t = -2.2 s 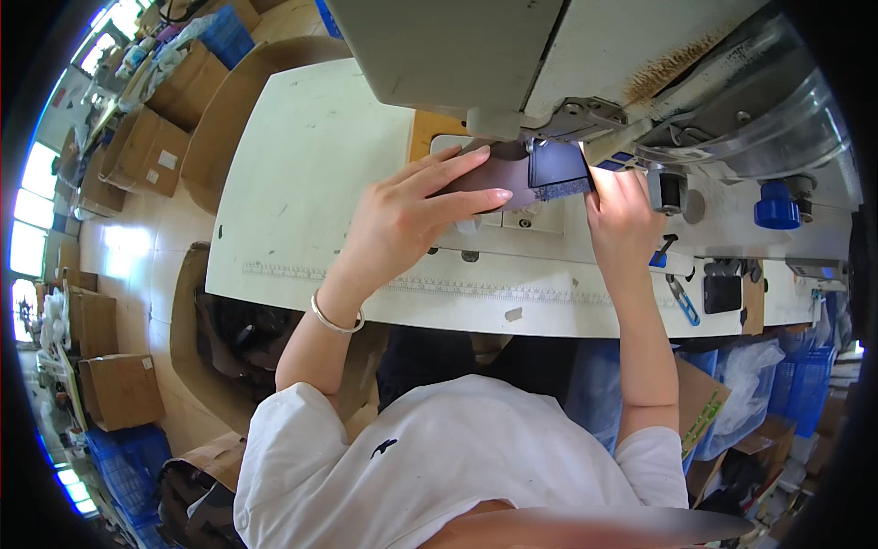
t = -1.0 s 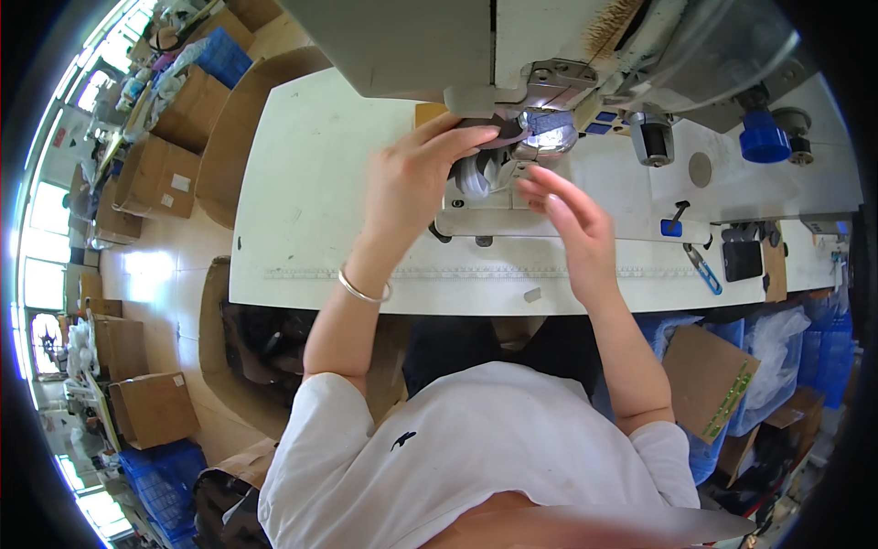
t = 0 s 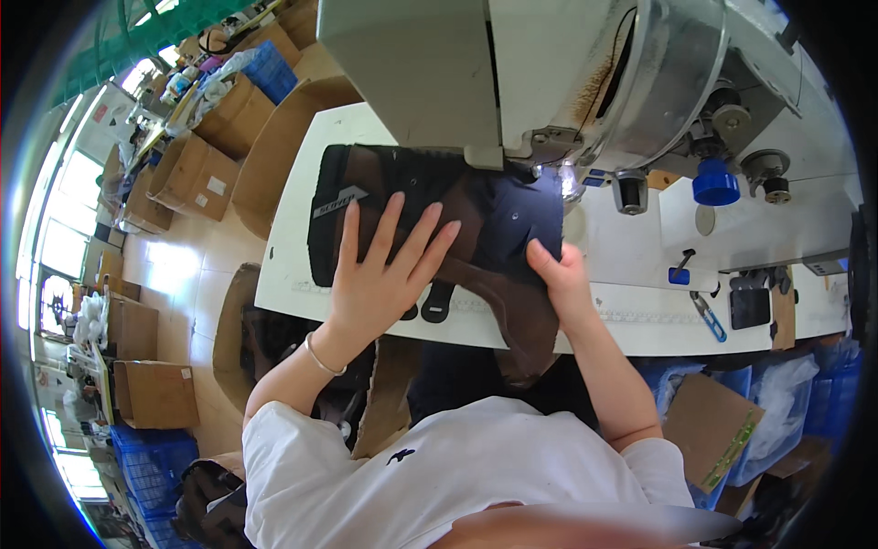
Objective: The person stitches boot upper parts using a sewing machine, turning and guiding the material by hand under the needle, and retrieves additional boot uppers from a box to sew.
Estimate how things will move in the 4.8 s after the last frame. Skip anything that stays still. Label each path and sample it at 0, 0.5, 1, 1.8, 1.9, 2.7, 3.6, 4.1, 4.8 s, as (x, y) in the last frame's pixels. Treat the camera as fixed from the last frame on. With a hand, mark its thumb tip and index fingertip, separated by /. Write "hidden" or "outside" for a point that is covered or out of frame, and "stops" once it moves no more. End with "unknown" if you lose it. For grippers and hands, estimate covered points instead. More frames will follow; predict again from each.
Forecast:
brown and black boot upper: (453, 233) (451, 235) (450, 229) (459, 190) (460, 190) (447, 214) (453, 307) (463, 302) (439, 238)
left hand: (423, 270)/(450, 222) (424, 261)/(447, 231) (418, 257)/(442, 225) (425, 211)/(450, 151) (426, 205)/(449, 147) (419, 244)/(409, 188) (314, 196)/(316, 166) (395, 131)/(398, 123) (406, 276)/(431, 255)
right hand: (532, 239)/(512, 240) (526, 248)/(516, 261) (519, 303)/(517, 305) (532, 229)/(518, 246) (530, 224)/(516, 240) (542, 283)/(553, 262) (470, 322)/(483, 298) (497, 271)/(504, 266) (538, 208)/(525, 203)

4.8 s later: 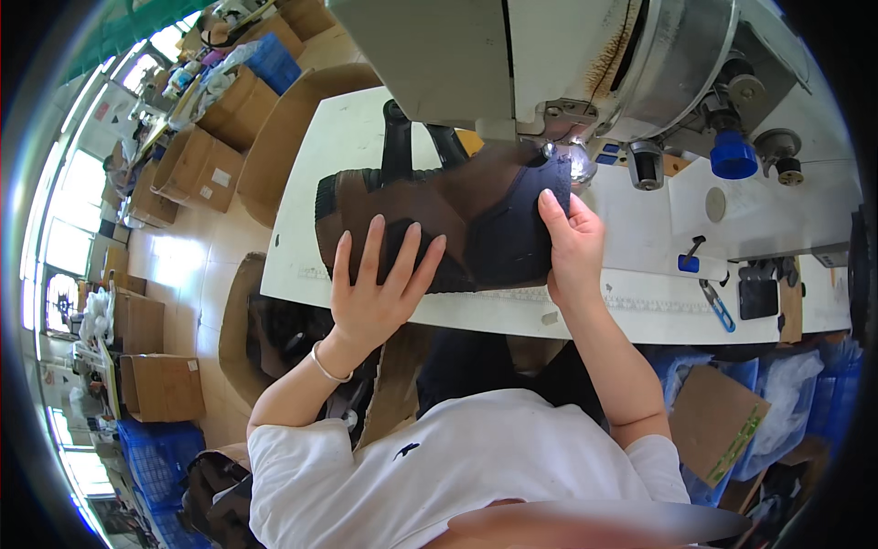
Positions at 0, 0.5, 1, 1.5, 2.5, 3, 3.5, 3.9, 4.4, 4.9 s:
brown and black boot upper: (446, 222) (449, 231) (455, 240) (455, 207) (473, 150) (281, 152) hidden hidden hidden hidden
brown and black boot upper: hidden hidden hidden hidden hidden (326, 341) (345, 328) (242, 338) (397, 258) (450, 268)
left hand: (413, 261)/(438, 239) (415, 268)/(437, 247) (440, 298)/(454, 277) (425, 246)/(445, 226) (447, 181)/(467, 134) (279, 182)/(238, 158) (351, 354)/(359, 358) (234, 351)/(245, 367) (320, 260)/(351, 241) (344, 212)/(351, 201)
right hand: (546, 192)/(533, 187) (545, 197)/(534, 193) (543, 290)/(537, 273) (542, 241)/(536, 232) (585, 252)/(577, 259) (594, 245)/(586, 251) (592, 241)/(588, 247) (571, 265)/(568, 269) (423, 262)/(413, 255) (486, 231)/(501, 222)

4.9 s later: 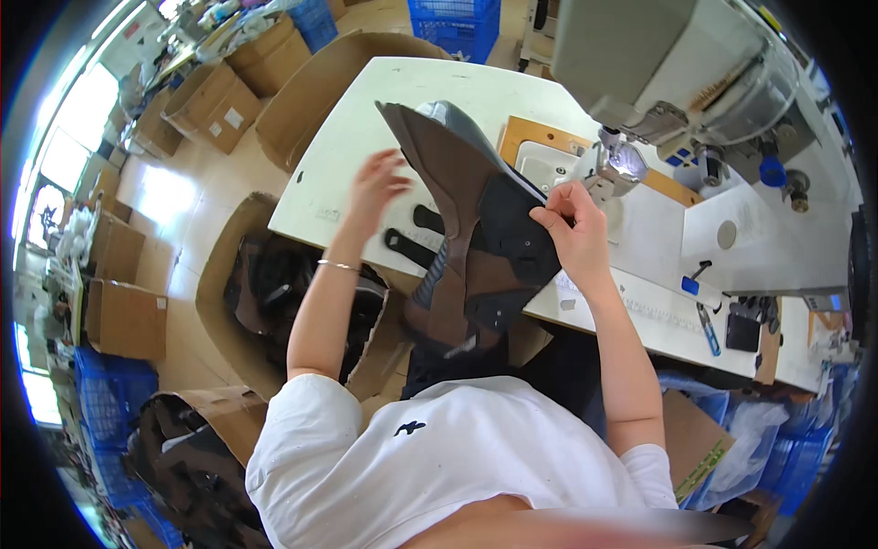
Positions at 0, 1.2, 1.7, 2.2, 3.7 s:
brown and black boot upper: (480, 240) (589, 319) (611, 312) (652, 253) (616, 229)
left hand: (390, 161)/(397, 153) (594, 285)/(594, 263) (584, 278)/(596, 259) (625, 211)/(616, 220) (565, 168)/(574, 156)
right hand: (539, 207)/(553, 202) (615, 222)/(623, 217) (803, 309)/(820, 306) unknown

